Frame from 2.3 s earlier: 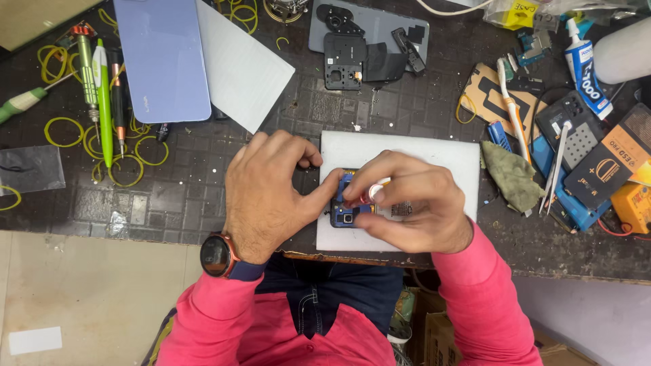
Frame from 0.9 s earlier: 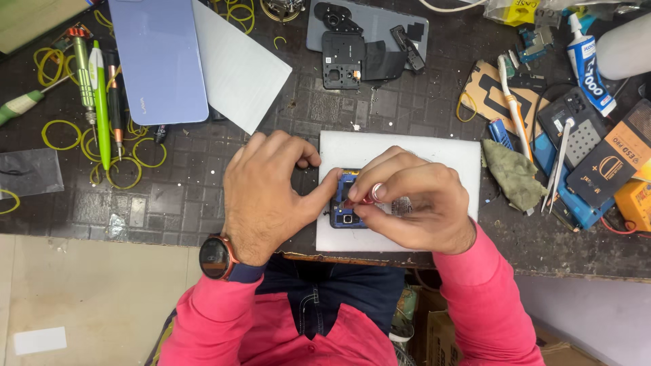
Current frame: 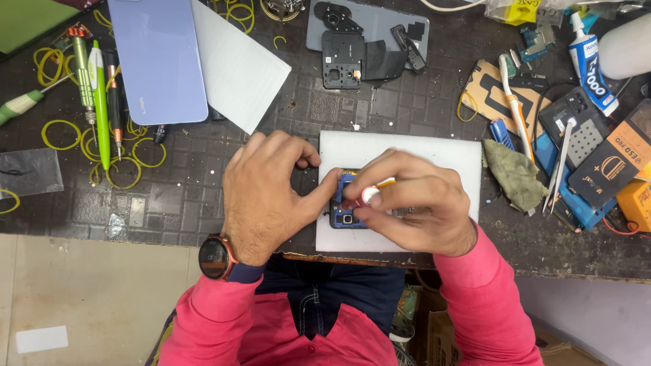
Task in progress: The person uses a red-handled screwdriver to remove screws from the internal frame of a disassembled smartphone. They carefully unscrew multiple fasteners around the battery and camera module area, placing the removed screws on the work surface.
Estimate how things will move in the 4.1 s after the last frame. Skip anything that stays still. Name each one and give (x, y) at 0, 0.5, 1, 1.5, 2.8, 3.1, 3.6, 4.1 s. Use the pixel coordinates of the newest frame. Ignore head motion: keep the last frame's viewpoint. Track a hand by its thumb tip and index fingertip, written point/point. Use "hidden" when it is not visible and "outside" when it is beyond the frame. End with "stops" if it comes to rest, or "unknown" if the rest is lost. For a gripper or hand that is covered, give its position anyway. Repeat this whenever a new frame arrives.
red-handled screwdriver: (360, 200) (363, 200) (364, 199) (363, 204) (385, 201) (388, 207) hidden hidden
left hand: (336, 173)/(312, 165) (333, 173)/(311, 165) (335, 174)/(311, 164) (334, 173)/(310, 165) (315, 214)/(331, 193) (314, 213)/(332, 190) (312, 215)/(333, 174) (312, 214)/(333, 174)
right hand: (350, 212)/(374, 193) (369, 208)/(386, 193) (351, 214)/(378, 194) (357, 215)/(380, 193) (384, 210)/(397, 187) (387, 216)/(402, 200) (386, 244)/(405, 228) (386, 248)/(392, 241)

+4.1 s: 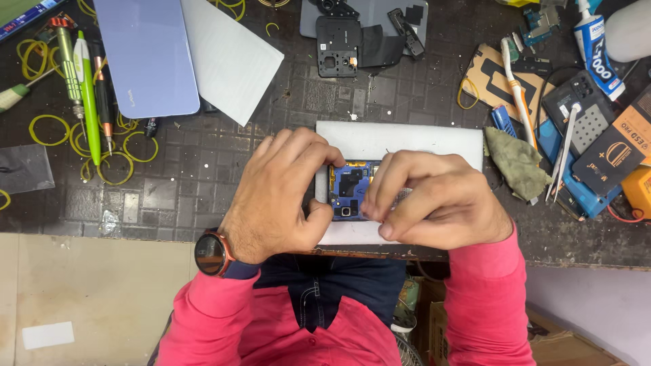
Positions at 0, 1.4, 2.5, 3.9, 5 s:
red-handled screwdriver: hidden (381, 207) (385, 219) (383, 221) (390, 223)
left hand: (310, 206)/(331, 164) (311, 209)/(331, 152) stops
right hand: (388, 240)/(393, 233) (380, 228)/(398, 205) (376, 222)/(416, 219) (359, 219)/(407, 220) (377, 228)/(424, 218)

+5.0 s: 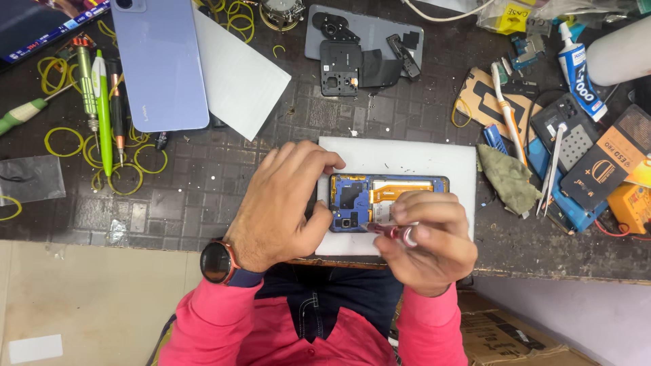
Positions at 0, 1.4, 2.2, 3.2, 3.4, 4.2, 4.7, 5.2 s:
red-handled screwdriver: (391, 231) (395, 231) (395, 224) (400, 221) (400, 221) (400, 221) (401, 222) (398, 230)
left hand: (316, 207)/(334, 165) (316, 203)/(333, 166) (326, 208)/(342, 180) (354, 244)/(352, 216) stops
right hand: (377, 236)/(422, 226) (370, 239)/(419, 240) (387, 224)/(424, 218) (400, 221)/(438, 207) (400, 221)/(437, 207) (399, 221)/(437, 207) (391, 221)/(436, 214) (393, 231)/(423, 222)

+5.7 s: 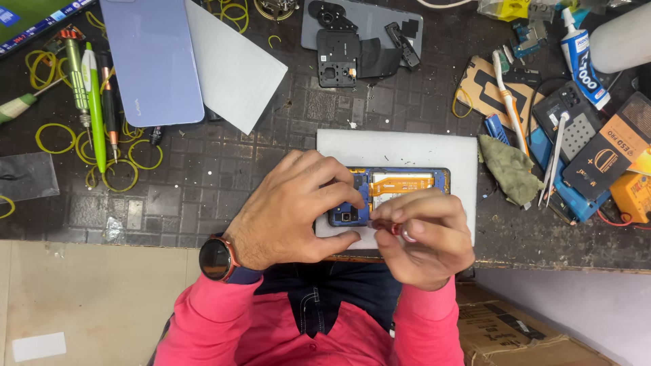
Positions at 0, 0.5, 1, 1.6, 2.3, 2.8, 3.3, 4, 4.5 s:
red-handled screwdriver: (392, 228) (396, 229) (398, 229) (399, 224) (405, 227) (405, 226) (401, 226) stops
right hand: (379, 225)/(415, 219) (384, 227)/(423, 228) (386, 225)/(424, 223) (399, 219)/(434, 215) (387, 221)/(436, 225) (386, 220)/(439, 222) (396, 226)/(436, 216) (385, 221)/(427, 219) (393, 219)/(438, 220)

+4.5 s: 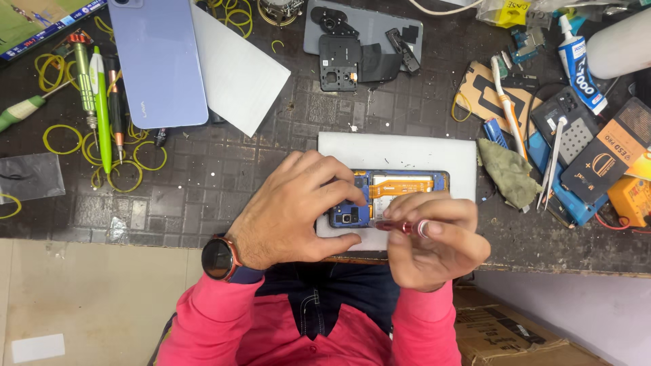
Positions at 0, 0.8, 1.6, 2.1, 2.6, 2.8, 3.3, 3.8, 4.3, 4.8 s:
red-handled screwdriver: (400, 227) (396, 229) (398, 228) (403, 226) (397, 225) (401, 226) (510, 228) (501, 230) (494, 230) (490, 239)
right hand: (394, 220)/(438, 220) (394, 228)/(426, 226) (393, 223)/(430, 222) (401, 224)/(433, 221) (395, 228)/(424, 214) (406, 226)/(433, 213) (530, 223)/(574, 230) (516, 232)/(557, 235) (507, 233)/(553, 236) (486, 241)/(544, 250)

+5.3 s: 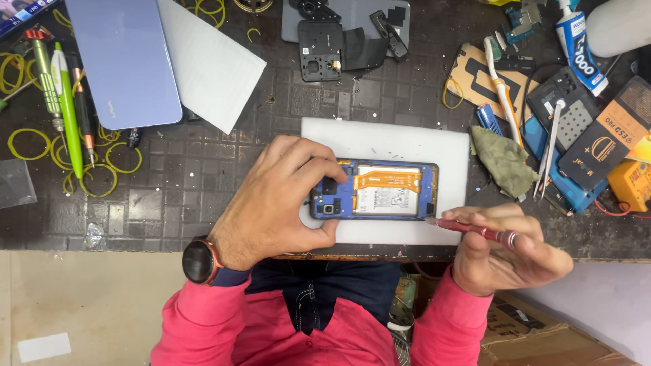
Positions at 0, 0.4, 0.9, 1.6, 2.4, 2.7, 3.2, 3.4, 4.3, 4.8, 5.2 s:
red-handled screwdriver: (474, 230) (450, 220) (457, 230) (456, 224) (454, 224) (455, 225) (455, 226) (455, 223) (450, 221) (455, 218) (452, 216)
opened blue smartphone with exposed battery: (373, 189) (361, 193) stops
white foam work pad: (382, 182) (369, 186) stops
left hand: (331, 220)/(336, 179) (319, 225)/(339, 163) (334, 234)/(344, 165) (335, 229)/(346, 161) stops
right hand: (473, 235)/(530, 235) (450, 222)/(496, 216) (461, 230)/(502, 226) (448, 222)/(501, 230) (449, 224)/(498, 231) (463, 222)/(510, 227) (461, 228)/(507, 228) (455, 221)/(504, 225) (430, 221)/(492, 228) (447, 211)/(503, 219) (443, 209)/(502, 209)

